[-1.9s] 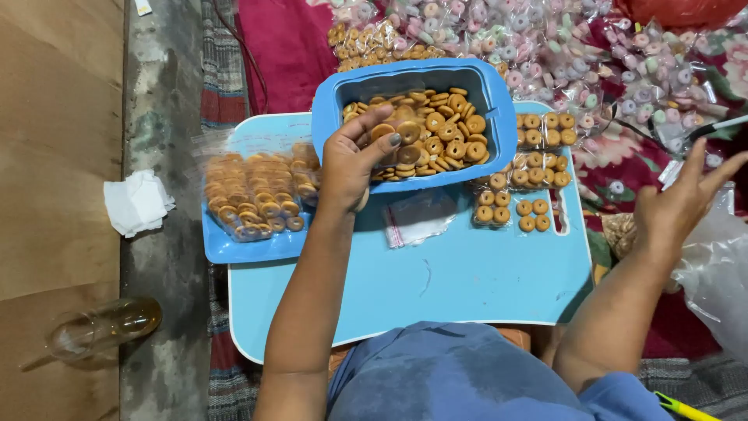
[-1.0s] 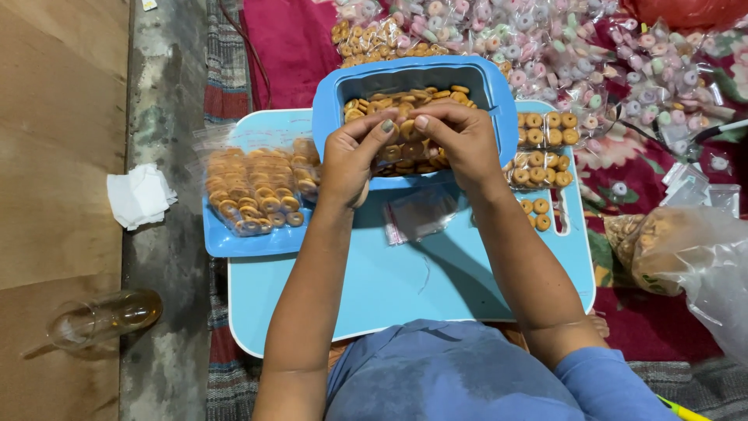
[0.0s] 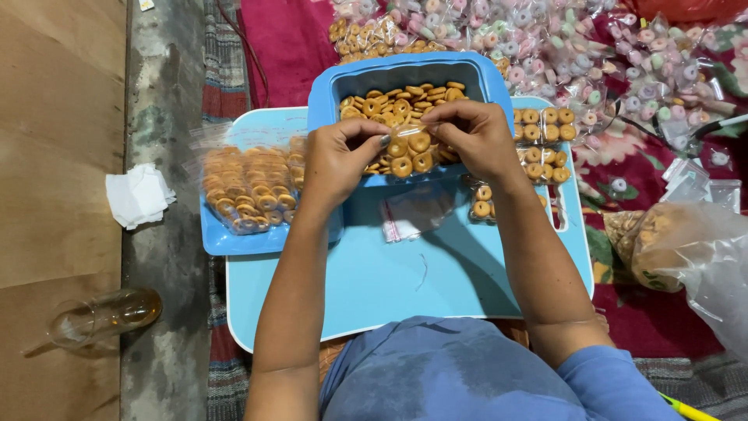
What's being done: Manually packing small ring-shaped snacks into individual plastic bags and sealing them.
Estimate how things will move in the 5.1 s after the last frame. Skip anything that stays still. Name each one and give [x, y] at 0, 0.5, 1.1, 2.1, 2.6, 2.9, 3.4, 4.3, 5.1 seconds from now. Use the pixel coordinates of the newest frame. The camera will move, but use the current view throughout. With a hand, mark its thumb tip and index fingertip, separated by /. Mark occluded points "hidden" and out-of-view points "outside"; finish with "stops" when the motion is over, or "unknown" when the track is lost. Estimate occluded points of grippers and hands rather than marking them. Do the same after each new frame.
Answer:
small clear bag of ring biscuits: [410, 152] [412, 154] [422, 159] [422, 155] [423, 153] [417, 146] [417, 150] [421, 154] [544, 159]
left hand: [386, 138]/[388, 128] [383, 143]/[394, 135] [394, 149]/[402, 144] [393, 142]/[397, 134] [411, 145]/[395, 120] [404, 139]/[387, 110] [409, 137]/[408, 127] [402, 135]/[397, 119] [328, 156]/[334, 146]
right hand: [430, 124]/[427, 117] [437, 129]/[432, 128] [450, 127]/[444, 131] [451, 125]/[438, 137] [456, 123]/[439, 138] [468, 128]/[443, 111] [438, 137]/[429, 128] [428, 146]/[427, 128] [537, 153]/[549, 137]

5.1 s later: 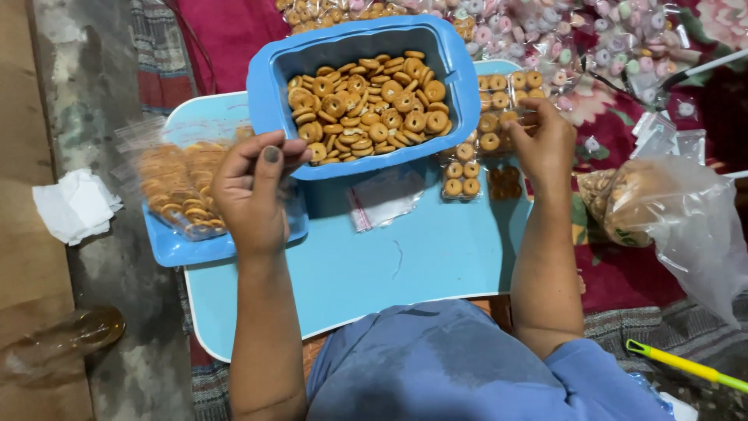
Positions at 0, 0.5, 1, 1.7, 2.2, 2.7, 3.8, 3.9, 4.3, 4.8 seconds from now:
small clear bag of ring biscuits: [191, 216] [191, 216] [191, 216] [335, 184] [352, 182] [339, 176] [383, 164] [380, 167] [382, 193] [385, 199]
clear bag with two ring biscuits: hidden hidden hidden [324, 217] [353, 202] [330, 249] stops
left hand: [272, 149]/[279, 136] [151, 221]/[147, 202] [163, 224]/[162, 218] [312, 176]/[298, 173] [342, 176]/[325, 157] [320, 172]/[319, 153] [365, 145]/[367, 132] [363, 144]/[367, 130] [376, 172]/[380, 142] [375, 175]/[384, 149]
right hand: [507, 121]/[518, 103] [538, 85]/[549, 70] [519, 92]/[528, 79] [339, 209]/[345, 135] [368, 168]/[371, 163] [362, 181]/[366, 152] [406, 132]/[397, 129] [398, 132]/[402, 104] [384, 139]/[382, 144] [404, 139]/[394, 151]

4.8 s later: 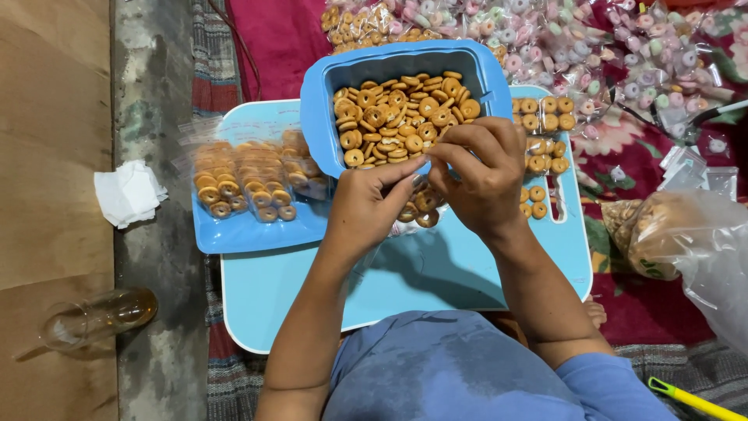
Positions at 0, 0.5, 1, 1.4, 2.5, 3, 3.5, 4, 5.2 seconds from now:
small clear bag of ring biscuits: [418, 202] [402, 190] [400, 176] [395, 173] [418, 175] [397, 167] [414, 176] [404, 195] [373, 208]
left hand: [413, 176]/[425, 153] [384, 164]/[395, 151] [372, 150]/[381, 129] [365, 149]/[380, 135] [389, 151]/[403, 138] [366, 150]/[382, 135] [384, 151]/[398, 141] [379, 168]/[398, 171] [357, 178]/[379, 174]
right hand: [445, 145]/[435, 155] [630, 101]/[619, 109] [695, 167]/[688, 175] [626, 146]/[623, 145] [450, 169]/[452, 155] [674, 192]/[667, 170] [552, 195]/[511, 139] [515, 158]/[447, 129] [589, 32]/[614, 38]

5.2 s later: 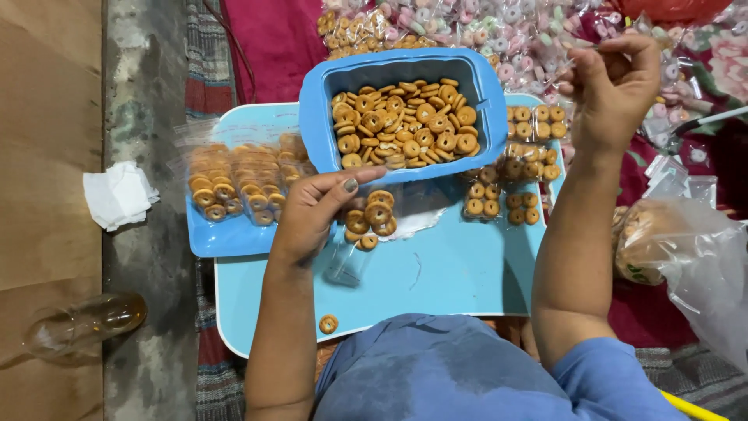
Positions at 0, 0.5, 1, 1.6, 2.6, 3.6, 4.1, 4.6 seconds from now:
small clear bag of ring biscuits: [369, 212] [374, 217] [387, 211] [402, 193] [405, 186] [409, 186] [416, 192] [414, 198]
left hand: [356, 181]/[377, 178] [362, 190]/[382, 180] [371, 179]/[392, 167] [384, 168]/[400, 154] [423, 192]/[406, 153] [424, 196]/[419, 178] [435, 197]/[426, 177] [434, 206]/[422, 169]
right hand: [581, 44]/[605, 50] [532, 71]/[505, 56] [534, 85]/[559, 16] [488, 127]/[473, 111] [420, 185]/[418, 169] [418, 182]/[425, 155] [429, 175]/[439, 142] [425, 183]/[440, 134]

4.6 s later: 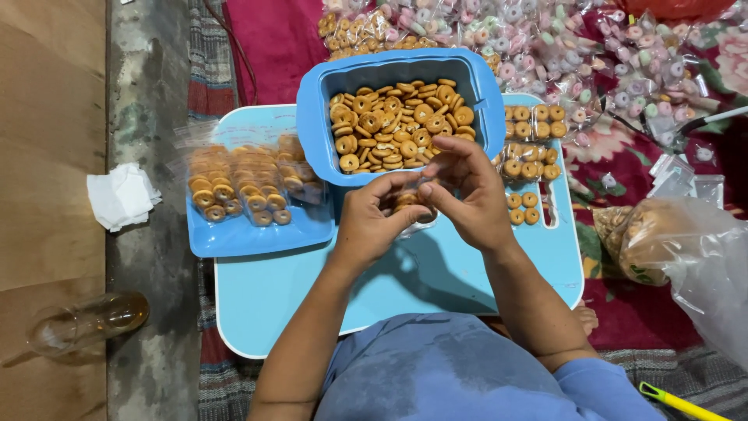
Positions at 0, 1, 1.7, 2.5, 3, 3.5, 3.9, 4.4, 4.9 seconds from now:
small clear bag of ring biscuits: [411, 201] [415, 198] [423, 191] [423, 191] [422, 194] [424, 204] [424, 204] [433, 202] [438, 204]
left hand: [432, 209]/[419, 172] [421, 201]/[399, 151] [426, 198]/[418, 179] [418, 187]/[421, 176] [408, 183]/[406, 169] [408, 188]/[407, 178] [401, 190]/[406, 181] [405, 196]/[421, 187] [408, 196]/[423, 193]
right hand: [423, 186]/[437, 137] [417, 201]/[421, 176] [431, 189]/[440, 156] [430, 189]/[445, 146] [443, 179]/[440, 175] [447, 178]/[444, 173] [449, 177]/[444, 169] [459, 180]/[455, 182] [466, 178]/[456, 193]

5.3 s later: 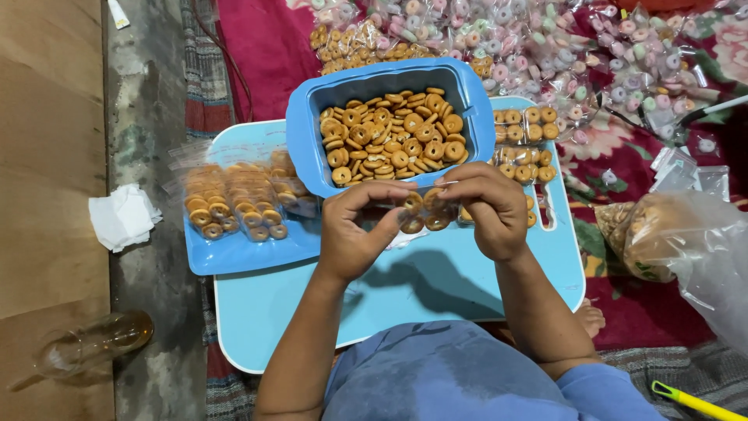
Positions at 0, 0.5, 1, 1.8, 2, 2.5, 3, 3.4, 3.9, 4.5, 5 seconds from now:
small clear bag of ring biscuits: [423, 210] [420, 206] [421, 210] [419, 210] [418, 209] [416, 205] [416, 206] [414, 206] [417, 206] [559, 157] [520, 209]
left hand: [408, 207]/[409, 193] [415, 208]/[413, 183] [419, 216]/[417, 192] [416, 215]/[419, 191] [416, 216]/[417, 191] [414, 210]/[416, 187] [408, 209]/[410, 185] [407, 210]/[409, 185] [410, 212]/[412, 186] [353, 202]/[356, 176] [258, 256]/[252, 228]
right hand: [464, 185]/[441, 195] [430, 211]/[439, 173] [428, 218]/[439, 188] [433, 213]/[440, 189] [434, 212]/[439, 189] [433, 205]/[436, 186] [432, 205]/[433, 188] [433, 205]/[433, 189] [436, 205]/[436, 189] [581, 156]/[598, 136] [536, 225]/[529, 217]

